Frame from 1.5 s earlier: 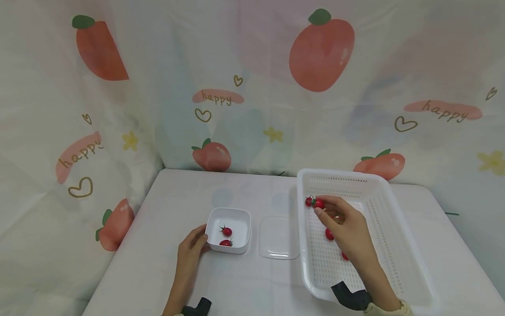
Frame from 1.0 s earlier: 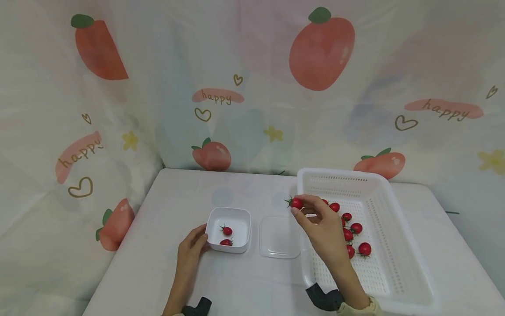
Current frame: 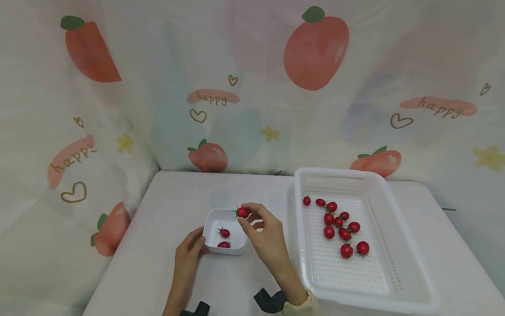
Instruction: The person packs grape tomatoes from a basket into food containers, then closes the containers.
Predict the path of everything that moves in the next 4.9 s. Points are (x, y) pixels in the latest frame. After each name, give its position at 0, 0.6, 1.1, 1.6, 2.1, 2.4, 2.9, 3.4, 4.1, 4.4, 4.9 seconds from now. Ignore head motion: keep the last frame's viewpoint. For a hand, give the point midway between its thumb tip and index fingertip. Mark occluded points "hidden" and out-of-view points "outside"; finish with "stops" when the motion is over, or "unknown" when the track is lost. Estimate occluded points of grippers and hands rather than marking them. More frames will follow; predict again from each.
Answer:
red grape tomato: (243, 212) (234, 222) (229, 231) (226, 235) (228, 237) stops
right hand: (249, 213) (241, 223) (237, 231) (234, 237) (237, 237) (237, 237) (238, 234) (240, 234) (271, 227) (282, 218) (296, 201)

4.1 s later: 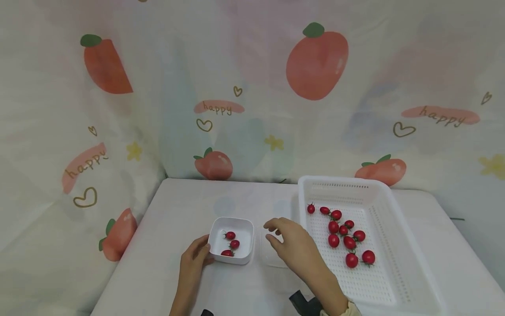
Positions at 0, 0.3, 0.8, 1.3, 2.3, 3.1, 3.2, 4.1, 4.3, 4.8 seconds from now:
right hand: (275, 233) (285, 224) (299, 207) (317, 195) (323, 203) (316, 207) (316, 208) (319, 211) (321, 210) (323, 205)

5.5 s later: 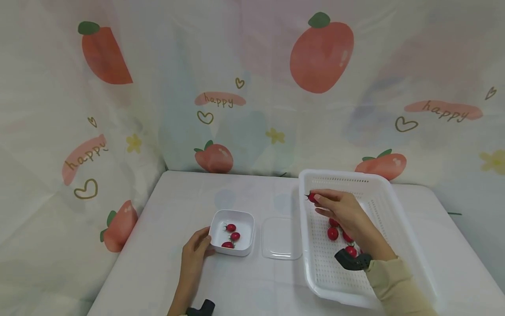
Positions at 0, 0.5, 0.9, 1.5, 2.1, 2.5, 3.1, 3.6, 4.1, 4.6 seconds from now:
red grape tomato: (312, 197) (301, 198) (288, 200) (268, 203) (245, 213) (236, 216) (224, 227) (220, 234) (220, 237) (221, 239)
right hand: (321, 194) (309, 196) (298, 197) (277, 202) (253, 211) (243, 216) (232, 227) (230, 232) (228, 239) (230, 234)

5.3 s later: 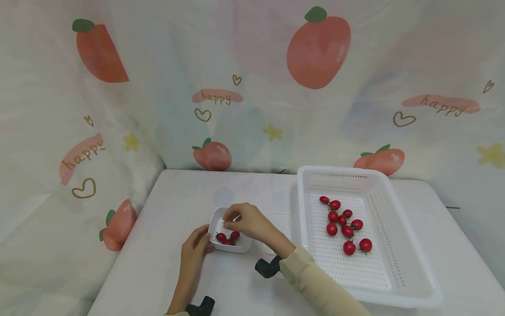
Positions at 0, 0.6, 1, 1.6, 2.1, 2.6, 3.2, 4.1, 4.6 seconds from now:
right hand: (234, 223) (252, 208) (272, 197) (301, 189) (322, 187) (338, 190) (345, 198) (339, 207) (341, 206)

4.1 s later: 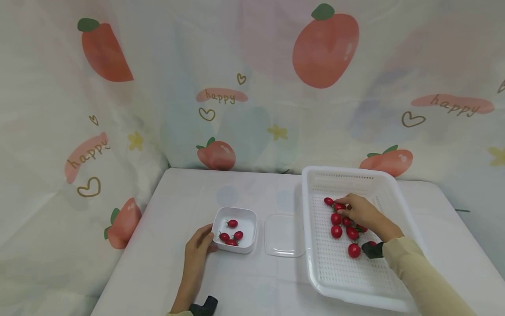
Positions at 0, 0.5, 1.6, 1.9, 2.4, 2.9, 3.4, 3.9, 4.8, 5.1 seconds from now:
red grape tomato: (339, 207) (343, 206) (336, 201) (335, 199) (322, 206) (298, 204) (271, 202) (246, 209) (232, 222) (231, 227)
right hand: (344, 208) (346, 207) (339, 200) (338, 198) (326, 205) (304, 202) (277, 201) (252, 208) (238, 221) (237, 227)

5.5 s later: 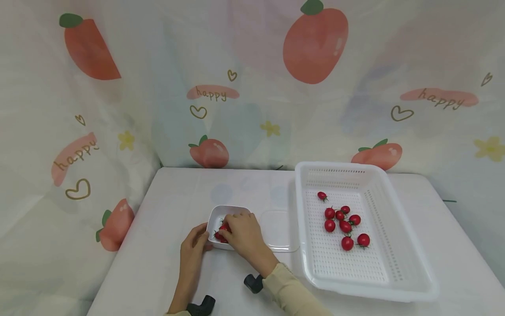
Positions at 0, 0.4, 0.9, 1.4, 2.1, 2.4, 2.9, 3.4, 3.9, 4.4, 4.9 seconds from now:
right hand: (232, 229) (233, 228) (234, 230) (233, 228) (237, 226) (247, 221) (271, 212) (292, 206) (310, 200) (325, 203) (333, 207)

